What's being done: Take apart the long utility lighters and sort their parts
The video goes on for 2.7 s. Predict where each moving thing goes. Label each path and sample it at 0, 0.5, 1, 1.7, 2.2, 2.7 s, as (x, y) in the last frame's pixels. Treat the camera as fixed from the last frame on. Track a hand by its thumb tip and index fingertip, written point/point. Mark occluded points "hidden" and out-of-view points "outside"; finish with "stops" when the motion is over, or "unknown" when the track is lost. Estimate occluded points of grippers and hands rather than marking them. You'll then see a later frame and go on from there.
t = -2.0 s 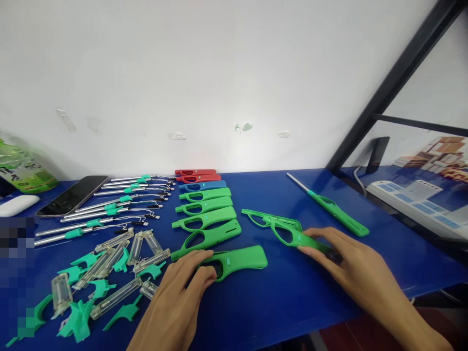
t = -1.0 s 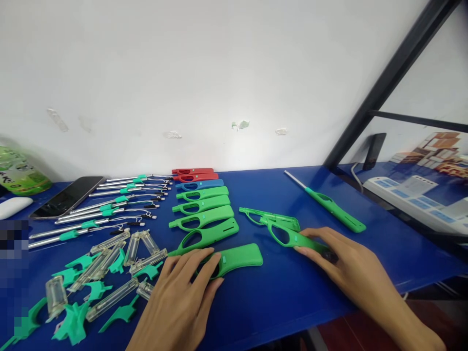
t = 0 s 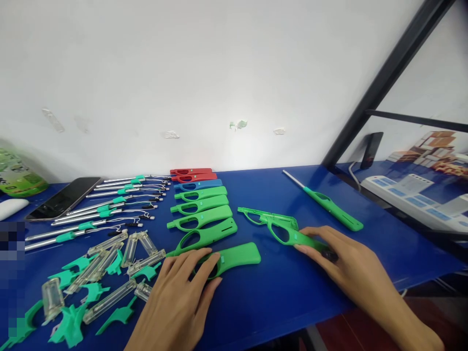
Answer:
green lighter shell half: (294, 236) (274, 216) (269, 218) (262, 198) (249, 185) (237, 174)
green lighter shell half: (268, 216) (268, 216) (267, 221) (260, 201) (247, 187) (236, 176)
right hand: (301, 247)/(302, 235) (275, 220)/(278, 210) (270, 223)/(272, 214) (268, 207)/(268, 197) unknown

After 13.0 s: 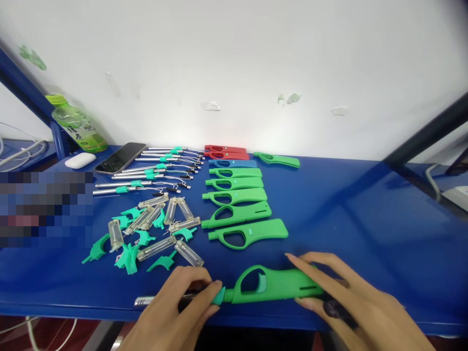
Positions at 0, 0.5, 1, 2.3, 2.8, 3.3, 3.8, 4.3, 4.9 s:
green long utility lighter: (247, 289) (247, 290) (246, 289) (242, 289) (250, 284) (253, 282) (258, 282) (248, 281) (269, 270)
green slotted lighter shell half: hidden hidden hidden (282, 295) (352, 246) (347, 244) stops
teal lighter trigger: (262, 283) (263, 282) (266, 281) (271, 282) (256, 274) (256, 274) (258, 272) (192, 262) (188, 268)
right hand: (313, 293)/(290, 258) (275, 296)/(261, 266) (295, 295)/(260, 268) (271, 304)/(261, 266) (335, 250)/(336, 220) (305, 283)/(295, 272) (291, 285)/(290, 277) (295, 280)/(292, 274) (303, 290)/(293, 280)

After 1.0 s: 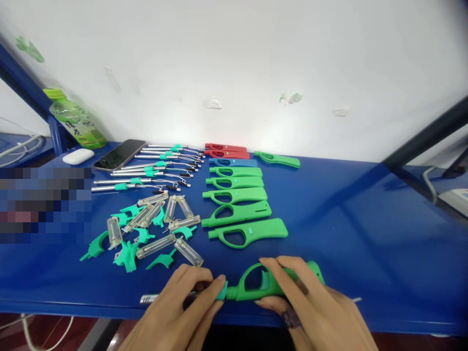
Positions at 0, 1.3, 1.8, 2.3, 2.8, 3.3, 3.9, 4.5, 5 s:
green long utility lighter: (246, 288) (242, 287) (249, 282) (253, 281) (258, 281) (248, 280) (269, 269) (269, 273) (271, 268)
green slotted lighter shell half: hidden (281, 294) (350, 245) (345, 244) stops
teal lighter trigger: (265, 280) (271, 281) (255, 273) (255, 273) (258, 271) (192, 260) (187, 267) stops
clear lighter fuel tank: hidden hidden (300, 280) (300, 280) (300, 279) (297, 276) (295, 281) (317, 266) (298, 292)
right hand: (294, 294)/(260, 267) (271, 303)/(261, 265) (334, 249)/(335, 220) (304, 282)/(294, 271) (291, 284)/(289, 276) (294, 279)/(291, 273) (303, 289)/(292, 279) (328, 265)/(319, 259) (302, 293)/(291, 281)

